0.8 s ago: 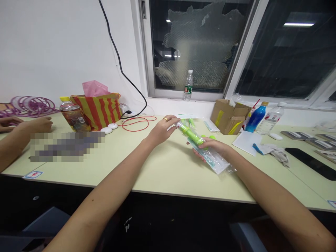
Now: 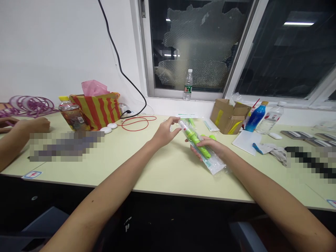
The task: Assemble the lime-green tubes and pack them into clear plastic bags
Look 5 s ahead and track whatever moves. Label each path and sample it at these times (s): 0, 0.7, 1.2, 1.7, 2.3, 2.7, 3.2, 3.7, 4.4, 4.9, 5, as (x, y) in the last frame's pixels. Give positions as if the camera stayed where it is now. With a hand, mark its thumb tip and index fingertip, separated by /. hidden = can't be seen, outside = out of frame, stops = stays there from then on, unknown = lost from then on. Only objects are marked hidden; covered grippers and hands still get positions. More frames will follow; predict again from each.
lime-green tube with clear cap: (197, 141) (202, 152) (190, 160) (191, 164) (193, 167) (191, 165) (192, 163) (193, 162) (193, 162) (195, 163) (196, 163)
clear plastic bag: (206, 153) (203, 153) (190, 162) (192, 166) (194, 168) (191, 166) (192, 164) (193, 162) (193, 162) (195, 163) (196, 163)
left hand: (180, 129)/(181, 120) (187, 133)/(188, 128) (189, 134)/(187, 131) (188, 135)/(184, 130) (187, 138)/(186, 137) (185, 136)/(187, 133) (186, 136)/(186, 134) (184, 135)/(186, 134) (191, 135)/(189, 139) (191, 135)/(194, 137) (191, 134)/(194, 137)
right hand: (197, 146)/(188, 141) (195, 143)/(188, 139) (187, 138)/(184, 142) (192, 136)/(193, 138) (193, 137)/(193, 135) (194, 136)/(194, 134) (197, 137)/(195, 136) (201, 136)/(197, 137) (194, 136)/(193, 140) stops

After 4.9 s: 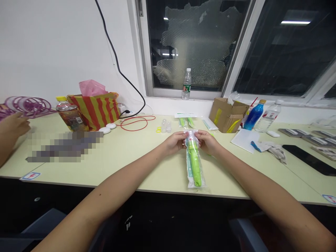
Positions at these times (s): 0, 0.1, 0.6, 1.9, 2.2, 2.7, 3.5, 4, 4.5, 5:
lime-green tube with clear cap: (194, 162) (195, 161) (193, 153) hidden (198, 122) stops
clear plastic bag: (194, 162) (195, 161) (193, 153) hidden (198, 122) stops
lime-green tube: (204, 144) (204, 144) (204, 144) (204, 144) (204, 144) (204, 144) (206, 148) (195, 151) (194, 147) (195, 147)
small yellow plastic piece: (160, 129) (160, 129) (160, 129) (160, 129) (160, 129) (160, 129) (159, 129) (170, 123) (183, 135) (184, 136)
left hand: (190, 133)/(193, 136) (190, 133)/(193, 136) (184, 129)/(185, 132) (186, 143)/(187, 143) (186, 143)/(187, 144) (185, 140)/(187, 143) (160, 133)/(159, 132) (169, 123)/(170, 123) (180, 133)/(180, 135) (182, 135)/(182, 137)

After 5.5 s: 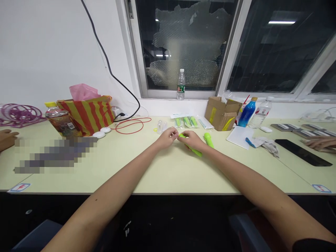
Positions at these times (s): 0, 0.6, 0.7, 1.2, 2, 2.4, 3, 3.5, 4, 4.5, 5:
lime-green tube: (191, 145) (191, 145) (191, 144) (191, 143) (198, 143) (200, 141) (197, 146) (197, 141) (204, 138) (192, 143) (192, 137)
small yellow plastic piece: (181, 135) (181, 131) (181, 131) (182, 132) (184, 134) (186, 129) (184, 140) (189, 130) (196, 125) (186, 132) (185, 131)
left hand: (179, 135)/(178, 137) (179, 132)/(177, 136) (180, 131)/(179, 135) (183, 132)/(181, 134) (177, 136)/(182, 137) (182, 136)/(188, 137) (177, 137)/(184, 139) (181, 139)/(188, 140) (178, 127)/(177, 130) (183, 132)/(184, 129) (182, 135)/(182, 134)
right hand: (178, 138)/(181, 141) (180, 133)/(182, 134) (183, 131)/(183, 133) (182, 129)/(182, 132) (187, 136)/(182, 129) (188, 136)/(186, 125) (187, 149)/(181, 138) (192, 140)/(188, 133) (195, 133)/(192, 127) (184, 136)/(184, 135) (183, 134)/(183, 131)

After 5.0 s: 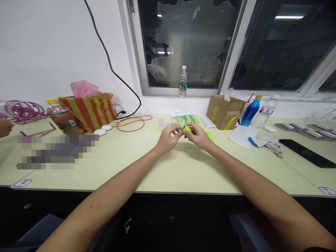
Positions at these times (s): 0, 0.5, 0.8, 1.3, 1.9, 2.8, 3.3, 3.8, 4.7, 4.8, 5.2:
lime-green tube: (193, 136) (190, 134) (189, 135) (188, 133) (187, 132) (186, 132) (188, 130) (193, 138) (194, 142) (194, 142) (193, 139)
right hand: (184, 132)/(185, 129) (186, 132)/(186, 133) (186, 133)/(187, 134) (186, 132)/(188, 131) (188, 130)/(188, 130) (189, 131)/(190, 134) (191, 128)/(191, 126) (184, 135)/(185, 129) (185, 132)/(187, 137) (184, 133)/(186, 137) (182, 135)/(187, 138)

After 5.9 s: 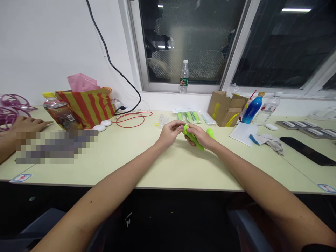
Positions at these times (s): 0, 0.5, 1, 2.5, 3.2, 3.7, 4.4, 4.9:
small yellow plastic piece: (186, 127) (186, 128) (185, 127) (183, 130) (184, 132) (185, 130) (189, 128) (183, 136)
left hand: (186, 127)/(186, 125) (183, 127)/(187, 124) (185, 127)/(185, 123) (182, 129)/(185, 126) (184, 126)/(183, 131) (181, 131)/(188, 129) (168, 126)/(172, 120) (167, 124)/(167, 118)
right hand: (186, 129)/(187, 133) (188, 129)/(187, 133) (185, 128)/(183, 128) (187, 129)/(183, 136) (183, 133)/(188, 139) (184, 135)/(184, 133) (187, 129)/(191, 134) (182, 137)/(189, 142)

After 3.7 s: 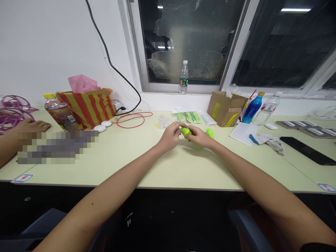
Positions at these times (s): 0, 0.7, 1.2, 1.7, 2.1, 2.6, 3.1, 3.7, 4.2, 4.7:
lime-green tube: (192, 137) (197, 138) (194, 142) (193, 140) (195, 137) (195, 136) (193, 135) (193, 136) (190, 137) (185, 140)
small white tip: hidden hidden (167, 122) (178, 127) (181, 125) (186, 120) (187, 121) (181, 126) (181, 124) (179, 121)
clear plastic cap: hidden hidden hidden hidden hidden (162, 121) (162, 121) (174, 119) (176, 120) (178, 118)
left hand: (180, 131)/(188, 129) (168, 126)/(172, 120) (167, 124)/(167, 118) (175, 123)/(174, 122) (177, 122)/(175, 121) (158, 120)/(159, 116) (162, 123)/(164, 119) (173, 115)/(171, 113) (179, 121)/(175, 115) (179, 119)/(176, 110)
right hand: (184, 135)/(184, 133) (186, 129)/(191, 134) (182, 137)/(189, 142) (183, 134)/(189, 138) (185, 131)/(188, 135) (187, 127)/(190, 130) (187, 127)/(190, 130) (183, 131)/(185, 133) (182, 137)/(188, 132) (179, 134)/(182, 137)

